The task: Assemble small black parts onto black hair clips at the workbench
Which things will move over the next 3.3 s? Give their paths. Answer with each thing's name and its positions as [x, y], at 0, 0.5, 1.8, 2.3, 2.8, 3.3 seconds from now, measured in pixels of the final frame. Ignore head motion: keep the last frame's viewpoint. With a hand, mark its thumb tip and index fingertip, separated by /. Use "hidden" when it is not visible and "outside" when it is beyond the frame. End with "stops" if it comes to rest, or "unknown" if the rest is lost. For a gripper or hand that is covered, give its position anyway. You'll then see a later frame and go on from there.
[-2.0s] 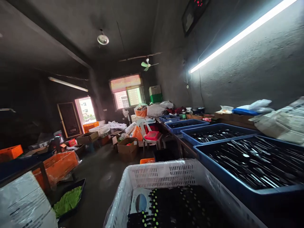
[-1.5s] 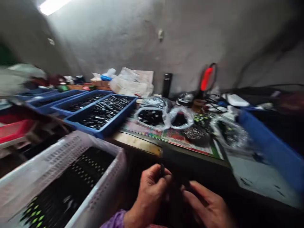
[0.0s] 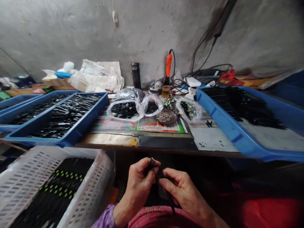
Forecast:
black hair clip arm: [152, 163] [151, 163] [152, 167] [160, 175] stops
left hand: [158, 168]/[161, 168] [161, 167]/[160, 166] [157, 169]/[155, 173] [167, 180]/[165, 180] [167, 176]/[163, 181] [167, 175]/[163, 179]
right hand: [158, 177]/[165, 189] [157, 178]/[163, 189] [162, 175]/[157, 170] stops

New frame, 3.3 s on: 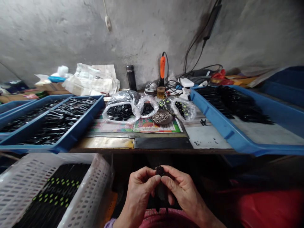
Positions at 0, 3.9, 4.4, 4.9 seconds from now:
black hair clip arm: [158, 176] hidden [144, 164] [152, 165]
small black stemmed part: hidden [137, 132] [152, 153] [156, 157]
right hand: [160, 175]/[153, 171] [134, 133]/[136, 132] [150, 146]/[151, 150] [156, 150]/[156, 155]

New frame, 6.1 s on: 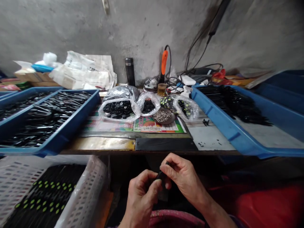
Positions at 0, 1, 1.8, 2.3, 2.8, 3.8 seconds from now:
black hair clip arm: [159, 177] [162, 172] [149, 155] [150, 155] stops
small black stemmed part: [164, 170] [164, 168] [152, 149] stops
left hand: [164, 177]/[162, 186] [165, 172]/[160, 180] [153, 156]/[148, 164] unknown
right hand: [159, 165]/[163, 170] [161, 160]/[163, 170] [166, 125]/[163, 122] [166, 125]/[163, 121] [168, 123]/[164, 125] [159, 158]/[158, 160]

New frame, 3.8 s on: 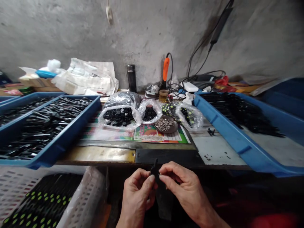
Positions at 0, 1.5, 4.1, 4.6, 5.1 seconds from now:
black hair clip arm: [153, 172] [158, 178] hidden hidden [171, 171]
small black stemmed part: [156, 164] [160, 169] hidden hidden [174, 164]
left hand: [157, 173]/[152, 181] [162, 184]/[158, 192] unknown
right hand: [162, 175]/[160, 177] [155, 177]/[159, 182] [188, 126]/[191, 126] [187, 122]/[190, 122] [190, 152]/[188, 154]

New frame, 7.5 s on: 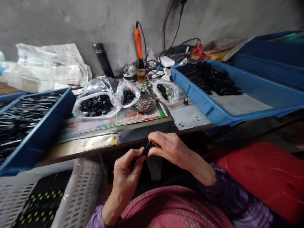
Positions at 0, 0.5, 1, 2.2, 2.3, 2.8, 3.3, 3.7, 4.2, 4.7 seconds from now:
black hair clip arm: [146, 151] [145, 150] [143, 148] [141, 151] [141, 151] [139, 151] [140, 150] [139, 151] [139, 151] [138, 154]
left hand: [144, 158]/[146, 157] [142, 155]/[145, 154] [143, 153]/[142, 151] [141, 157]/[142, 155] [141, 155]/[142, 154] [141, 154]/[141, 155] [140, 154]/[140, 155] [140, 154]/[141, 156] [139, 155]/[139, 156] [138, 156]/[139, 158]
right hand: [146, 148]/[150, 146] [147, 145]/[148, 145] [148, 146]/[147, 148] [144, 146]/[149, 149] [145, 148]/[148, 152] [144, 154]/[143, 150] [144, 152]/[143, 150] [143, 149]/[144, 156] [141, 145]/[142, 132] [138, 150]/[139, 134]

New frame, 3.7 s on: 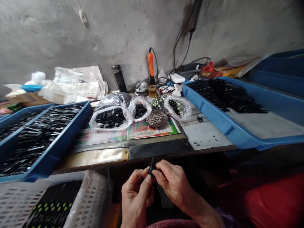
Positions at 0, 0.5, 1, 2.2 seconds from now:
left hand: [152, 175]/[153, 176] [152, 175]/[151, 176] [150, 177]/[151, 178] [146, 177]/[146, 177]
right hand: [156, 169]/[157, 177] [154, 164]/[154, 149] [150, 170]/[151, 151] [145, 174]/[150, 177]

